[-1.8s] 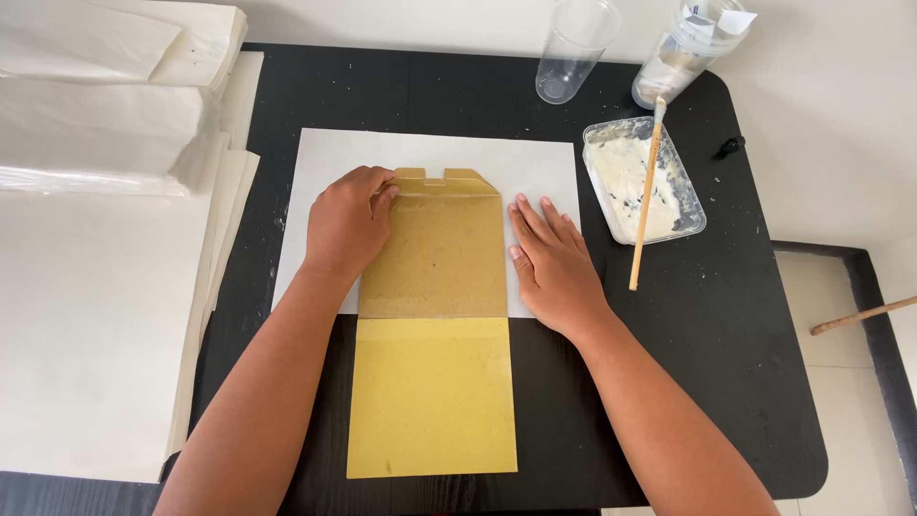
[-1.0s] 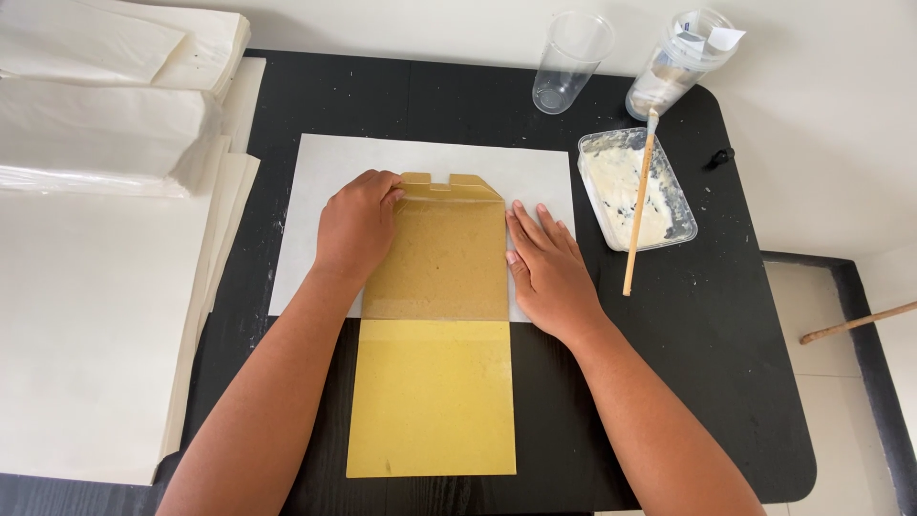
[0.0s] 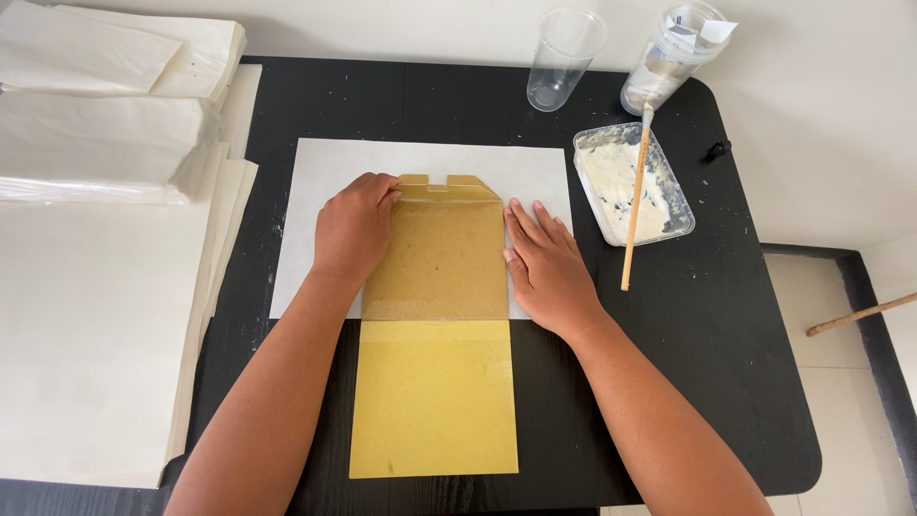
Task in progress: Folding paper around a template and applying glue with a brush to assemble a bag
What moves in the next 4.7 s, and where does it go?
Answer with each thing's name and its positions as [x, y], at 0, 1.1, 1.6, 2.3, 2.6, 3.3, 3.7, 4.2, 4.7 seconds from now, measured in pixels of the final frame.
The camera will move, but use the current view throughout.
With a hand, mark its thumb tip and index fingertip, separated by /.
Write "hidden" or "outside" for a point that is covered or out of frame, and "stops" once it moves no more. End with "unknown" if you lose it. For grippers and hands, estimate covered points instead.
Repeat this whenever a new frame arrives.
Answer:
clear plastic glue tray: [633, 183] [624, 180] [659, 199] [670, 204] stops
wooden-handled glue brush: [636, 198] [638, 196] [673, 217] stops
left hand: [392, 191]/[395, 194] [460, 256]/[447, 208] [459, 255]/[446, 207] [437, 235]/[440, 204] [444, 240]/[441, 197] [449, 245]/[442, 200] stops
right hand: [507, 252]/[503, 213] [593, 216]/[655, 173] [625, 244]/[701, 188] [522, 255]/[523, 214] [519, 255]/[519, 218] [522, 262]/[519, 222] [528, 256]/[546, 215] [541, 261]/[566, 212] [555, 250]/[562, 223]

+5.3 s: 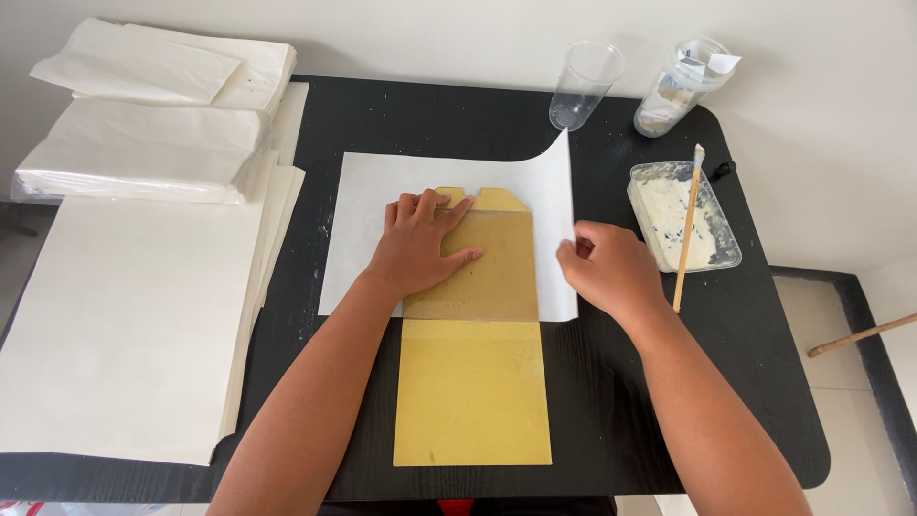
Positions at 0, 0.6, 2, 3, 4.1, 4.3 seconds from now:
white paper sheet: [454, 232] [433, 232] stops
left hand: [481, 249]/[469, 203] [477, 247]/[471, 195] [523, 243]/[535, 216] [480, 306]/[481, 261] stops
right hand: [564, 252]/[574, 271] [481, 252]/[487, 269] [521, 314]/[524, 268] [528, 299]/[522, 260] [477, 226]/[479, 185] [475, 220]/[482, 182]

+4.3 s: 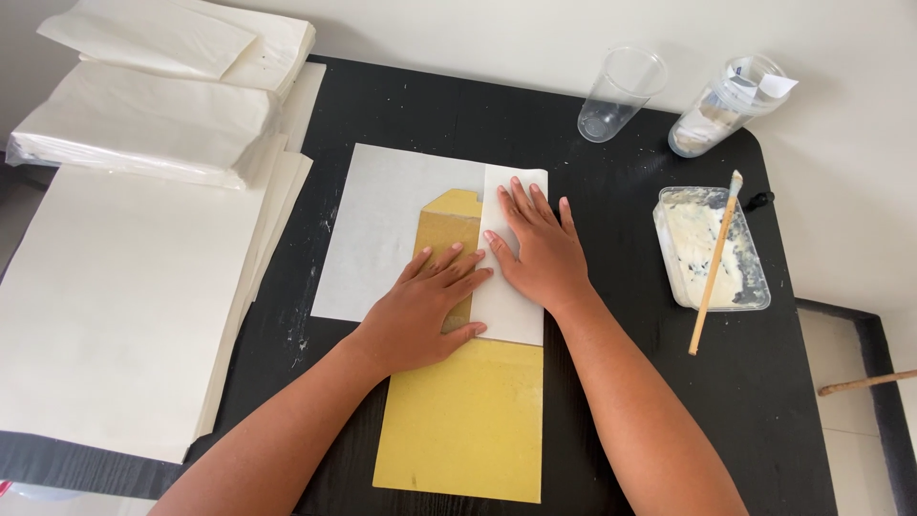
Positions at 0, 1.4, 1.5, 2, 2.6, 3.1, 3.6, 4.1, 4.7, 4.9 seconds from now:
white paper sheet: [441, 244] [439, 243] [441, 242] [483, 247] [484, 251] [486, 251] [527, 276] [530, 281] stops
left hand: [486, 329]/[489, 275] [350, 213]/[352, 226] [350, 208]/[358, 224] [474, 239]/[467, 258] [464, 274]/[475, 249] [486, 281]/[486, 229] [533, 313]/[531, 258] [546, 271]/[543, 221] [523, 328]/[535, 258] [519, 392]/[524, 314]
right hand: [487, 233]/[499, 192] [488, 234]/[501, 196] [489, 234]/[501, 197] [490, 235]/[502, 196] [505, 230]/[505, 192] [507, 231]/[530, 191] [534, 303]/[564, 254] [531, 305]/[554, 259] [537, 305]/[535, 267] [538, 305]/[534, 265]

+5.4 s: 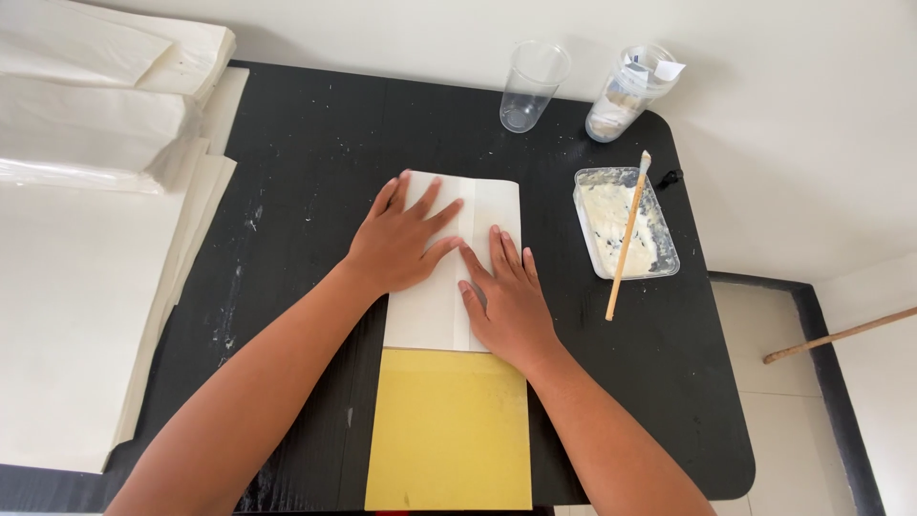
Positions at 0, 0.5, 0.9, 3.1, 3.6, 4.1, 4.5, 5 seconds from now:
left hand: [461, 242]/[459, 203] [508, 230]/[507, 195] [450, 306]/[458, 253] unknown
right hand: [461, 283]/[458, 248] [462, 285]/[462, 252] [463, 286]/[462, 250] [467, 285]/[465, 247] [471, 285]/[471, 246] [466, 292]/[495, 238] [466, 285]/[467, 248] [485, 277]/[478, 243]

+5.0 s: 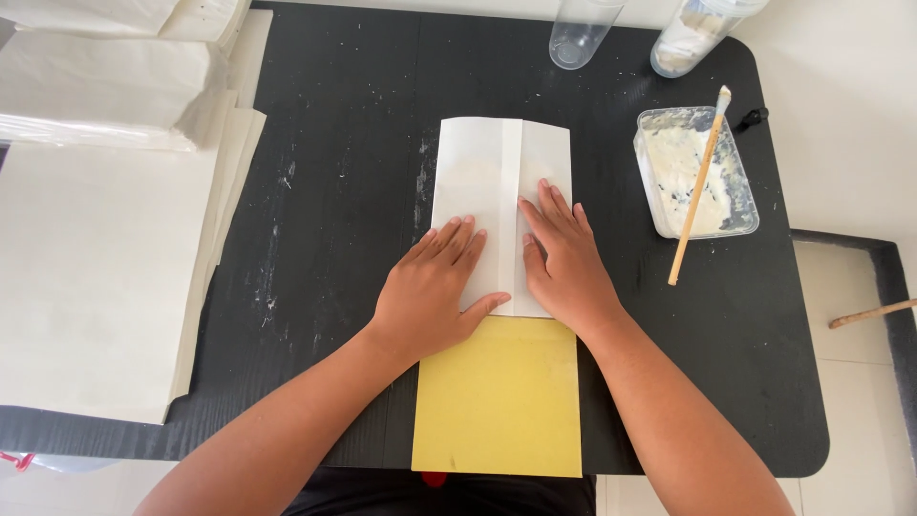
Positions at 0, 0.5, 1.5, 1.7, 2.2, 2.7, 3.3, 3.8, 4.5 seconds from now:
white paper sheet: [502, 216] [497, 212] [466, 211] stops
wooden-handled glue brush: [699, 185] [699, 185] [699, 185] [699, 185] [699, 185] [699, 185] [716, 196] [833, 167] [801, 173]
left hand: [505, 300]/[484, 236] [496, 265]/[466, 201] [457, 270]/[460, 206] [494, 274]/[504, 226] [505, 270]/[509, 226] stops
right hand: [526, 237]/[519, 199] [493, 250]/[498, 200] [499, 247]/[516, 203] [508, 241]/[517, 203] [519, 276]/[509, 204] [740, 181]/[732, 139] [702, 173]/[683, 165] [838, 155]/[801, 156] [730, 146]/[723, 148]

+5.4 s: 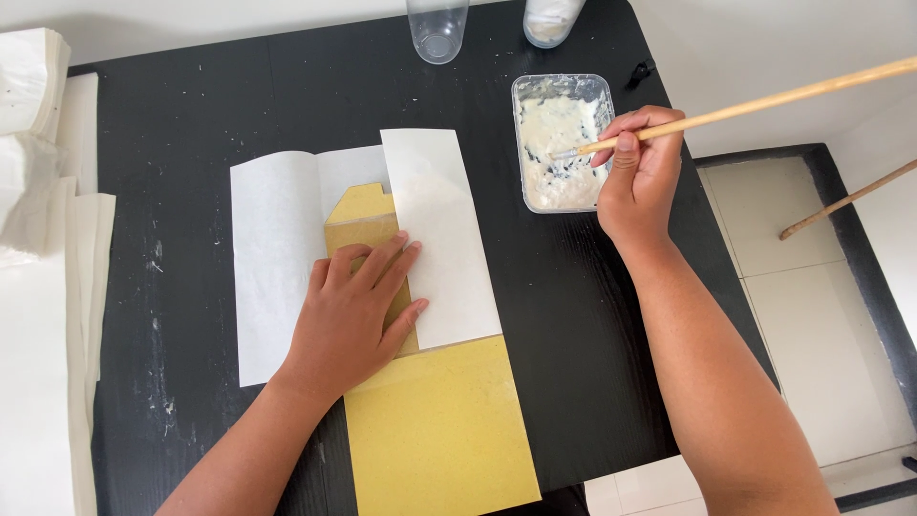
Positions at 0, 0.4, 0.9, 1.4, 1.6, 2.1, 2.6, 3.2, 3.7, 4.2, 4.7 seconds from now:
wooden-handled glue brush: [731, 112] [733, 108] [725, 114] [732, 126] [737, 108] [743, 110] [736, 111] [727, 109] [543, 120] [394, 121] [375, 128]
left hand: [422, 302]/[414, 252] [423, 302]/[415, 251] [422, 303]/[415, 252] [422, 302]/[415, 252] [423, 302]/[416, 251] [423, 303]/[417, 248] [422, 302]/[415, 248] [426, 306]/[398, 236] [426, 309]/[397, 242] [410, 306]/[384, 242] [212, 247]/[225, 233]
right hand: [632, 127]/[627, 128] [632, 131]/[627, 131] [632, 126]/[626, 122] [632, 133]/[631, 119] [637, 133]/[629, 118] [653, 122]/[650, 116] [659, 120]/[654, 110] [693, 111]/[673, 109] [518, 131]/[513, 129] [388, 112]/[381, 121] [361, 124]/[362, 131]

